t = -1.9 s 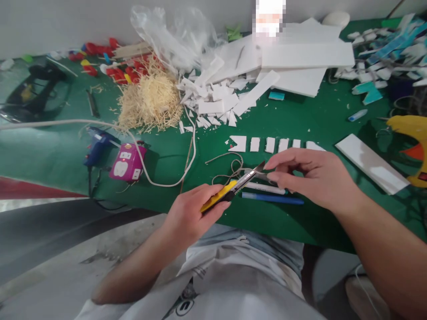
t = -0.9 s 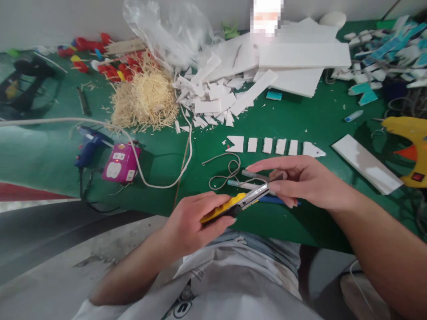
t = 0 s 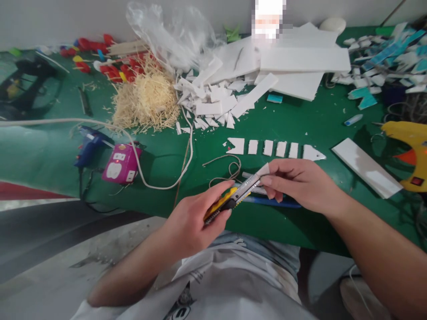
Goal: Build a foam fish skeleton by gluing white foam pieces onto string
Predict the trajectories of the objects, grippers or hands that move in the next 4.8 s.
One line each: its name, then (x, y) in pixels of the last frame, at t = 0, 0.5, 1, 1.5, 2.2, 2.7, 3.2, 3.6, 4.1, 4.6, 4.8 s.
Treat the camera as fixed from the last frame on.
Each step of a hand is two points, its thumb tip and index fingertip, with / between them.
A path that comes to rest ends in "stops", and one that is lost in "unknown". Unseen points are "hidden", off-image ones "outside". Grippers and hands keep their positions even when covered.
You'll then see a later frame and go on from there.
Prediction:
yellow utility knife: (234, 195) (238, 183) (235, 171) (208, 147) (207, 145) (191, 139) (189, 144) stops
long looped gray string: (230, 168) (229, 161) (227, 156) (237, 166) (238, 166) (241, 165) (219, 159) (220, 166) (208, 166) stops
short gray string piece: hidden hidden hidden (284, 159) (278, 164) (277, 167) (280, 169) (292, 167) (300, 156) (291, 154) (289, 157)
left hand: (226, 208)/(235, 184) (243, 184)/(239, 175) (231, 165)/(224, 169) (210, 160)/(216, 137) (210, 155)/(212, 134) (187, 152)/(192, 114) (272, 174)/(267, 173) (207, 169)/(196, 180) (295, 168)/(293, 156) (295, 148)/(294, 152) (292, 141)/(284, 148)
right hand: (252, 181)/(270, 191) (253, 183)/(266, 192) (256, 177)/(271, 183) (279, 145)/(286, 155) (272, 150)/(280, 157) (272, 150)/(278, 158) (283, 157)/(281, 167) (305, 143)/(304, 144) (309, 141)/(308, 137) (297, 147)/(293, 132) (298, 143)/(294, 132)

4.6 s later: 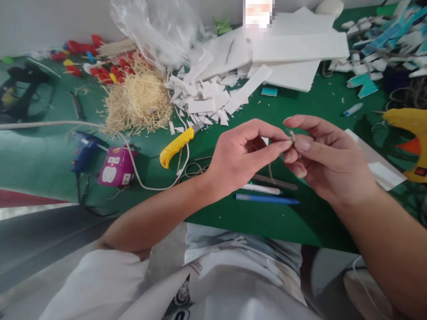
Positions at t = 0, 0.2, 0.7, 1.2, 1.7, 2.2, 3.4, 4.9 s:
short gray string piece: (284, 150) (281, 153) (282, 153) (298, 143) (277, 137) (267, 140) (282, 142) (277, 147)
left hand: (288, 144)/(287, 148) (284, 137)/(277, 145) (205, 99)/(190, 53) (284, 158)/(283, 160) (247, 135)/(253, 135) (253, 132)/(264, 135) (246, 136)/(245, 138) (246, 136)/(247, 139)
right hand: (287, 143)/(285, 127) (288, 139)/(286, 127) (291, 136)/(292, 123) (331, 131)/(337, 119) (308, 122)/(311, 117) (268, 154)/(266, 149) (318, 150)/(320, 154) (302, 142)/(319, 147)

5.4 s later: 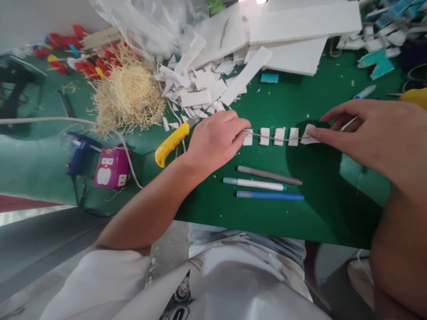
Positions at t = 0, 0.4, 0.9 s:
right hand: (304, 132)/(320, 130) (298, 141)/(307, 131) (308, 129)/(311, 126)

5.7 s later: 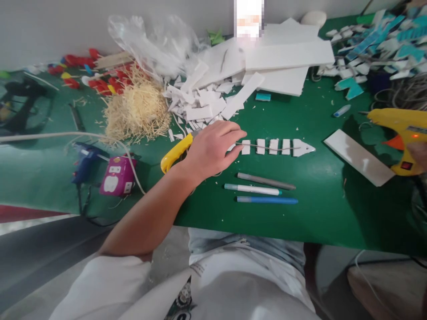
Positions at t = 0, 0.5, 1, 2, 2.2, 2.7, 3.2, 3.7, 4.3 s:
yellow hot glue gun: hidden hidden hidden (371, 161) (368, 162) (361, 160) (373, 160) (369, 162) (361, 167)
short gray string piece: (268, 148) (268, 148) (268, 148) (239, 142) (238, 142) (239, 142) (266, 146) (291, 147) (239, 143)
left hand: (240, 144)/(244, 136) (240, 145)/(245, 137) (247, 147)/(252, 140) (295, 141)/(288, 147) (294, 141)/(289, 148) (295, 141)/(292, 147) (314, 172)/(319, 157) (288, 143)/(282, 147) (290, 142)/(283, 149)

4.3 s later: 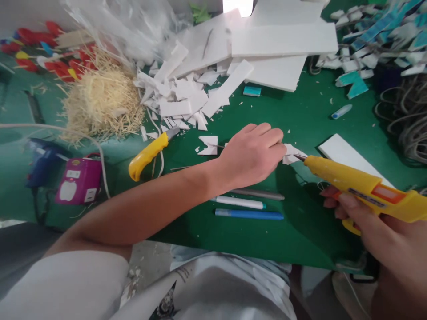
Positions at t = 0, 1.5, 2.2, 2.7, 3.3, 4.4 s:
yellow hot glue gun: (360, 188) (352, 186) (348, 184) (347, 184) (350, 184) (346, 183)
left hand: (279, 150)/(271, 156) (277, 142)/(274, 149) (279, 140)/(275, 147) (278, 142)/(277, 147) (279, 144)/(278, 150) (285, 155)/(288, 149)
right hand: (339, 196)/(332, 196) (337, 195)/(327, 194) (335, 196)/(331, 198) (330, 196)/(331, 202) (335, 198)/(335, 202) (326, 193)/(328, 195)

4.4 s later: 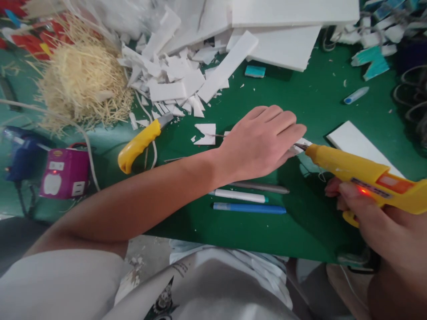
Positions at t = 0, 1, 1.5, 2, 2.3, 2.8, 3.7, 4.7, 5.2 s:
yellow hot glue gun: (362, 175) (359, 174) (362, 174) (370, 175) (375, 176) (357, 178) (339, 177) (342, 177) (343, 177)
left hand: (291, 145)/(293, 138) (289, 146)/(304, 132) (289, 149)/(291, 143) (288, 148)/(305, 134) (280, 151)/(301, 128) (271, 150)/(292, 130) (255, 136)/(281, 137) (263, 137)/(269, 145) (268, 127)/(267, 146)
right hand: (341, 186)/(336, 188) (338, 186)/(332, 186) (346, 186)/(339, 181) (345, 182)/(337, 188) (347, 184)/(337, 181) (329, 186)/(322, 188) (311, 185)/(318, 187) unknown

